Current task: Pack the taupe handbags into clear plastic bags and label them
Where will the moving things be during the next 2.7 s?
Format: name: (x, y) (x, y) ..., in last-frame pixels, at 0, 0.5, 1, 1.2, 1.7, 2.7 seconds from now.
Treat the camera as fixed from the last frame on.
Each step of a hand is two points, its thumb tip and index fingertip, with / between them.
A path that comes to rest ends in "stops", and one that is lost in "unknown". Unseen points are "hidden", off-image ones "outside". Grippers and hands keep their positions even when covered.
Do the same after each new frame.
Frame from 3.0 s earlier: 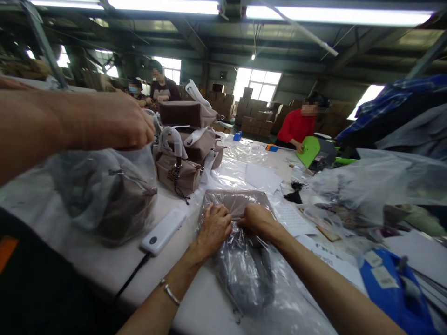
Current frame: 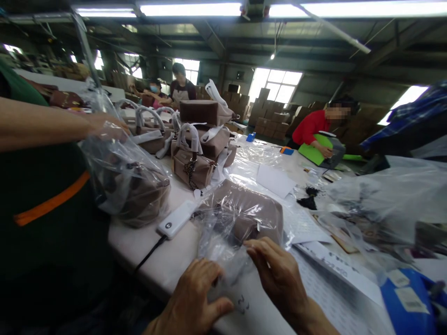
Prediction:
left hand: (227, 298)/(223, 288) (220, 253)/(223, 246) (243, 216)/(249, 218) (241, 216)/(245, 220) (234, 212)/(237, 214) (240, 211)/(234, 214)
right hand: (249, 250)/(240, 248) (239, 219)/(238, 221) (244, 218)/(247, 219) (242, 218)/(247, 218) (253, 221)/(252, 219) outside

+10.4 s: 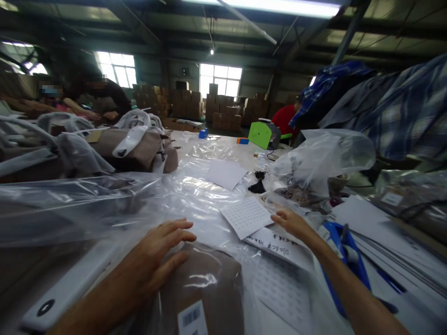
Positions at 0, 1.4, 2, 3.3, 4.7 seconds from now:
taupe handbag in clear plastic bag with barcode tag: (196, 293) (195, 263) stops
white sheet of small labels: (247, 217) (257, 204) (271, 189) (275, 220) (255, 220)
white paper with black handwriting: (278, 248) (260, 224) hidden hidden (278, 227)
left hand: (183, 253)/(193, 242) (250, 203)/(245, 208) (256, 199)/(258, 198) (249, 211)/(248, 208) (264, 205)/(261, 205)
right hand: (274, 217)/(274, 217) (270, 227)/(262, 220) (301, 201)/(308, 191) (282, 195)/(278, 199) (270, 201)/(266, 197)

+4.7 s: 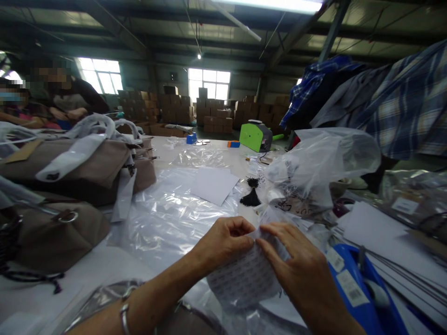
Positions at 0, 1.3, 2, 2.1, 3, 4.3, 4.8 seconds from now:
taupe handbag in clear plastic bag with barcode tag: (157, 315) (157, 315) (157, 315) (157, 315) (157, 315) outside outside
white sheet of small labels: (246, 273) (247, 269) (257, 275) stops
small white sticker label: hidden (267, 234) (255, 260) (238, 281) hidden outside outside
left hand: (258, 243)/(255, 240) (245, 236)/(254, 228) (252, 273)/(242, 271) (225, 306)/(218, 303) unknown
right hand: (266, 237)/(261, 229) (269, 233)/(267, 238) (248, 261)/(246, 256) (231, 293)/(231, 273) unknown

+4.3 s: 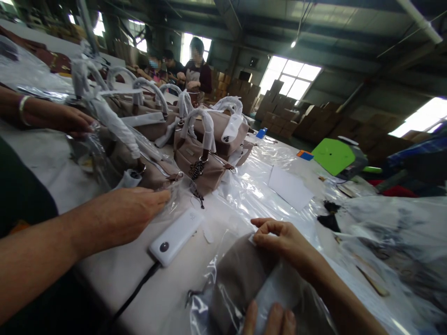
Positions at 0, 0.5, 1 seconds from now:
taupe handbag in clear plastic bag with barcode tag: (262, 288) (264, 290) (254, 292)

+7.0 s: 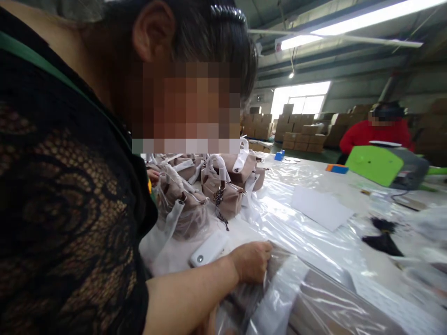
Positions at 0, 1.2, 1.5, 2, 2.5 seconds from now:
taupe handbag in clear plastic bag with barcode tag: (293, 302) outside (279, 327) (282, 288) (276, 272)
left hand: (268, 272)/(258, 283) outside/(204, 306) (218, 286)/(215, 259) (258, 240)/(257, 234) (261, 231)/(265, 232)

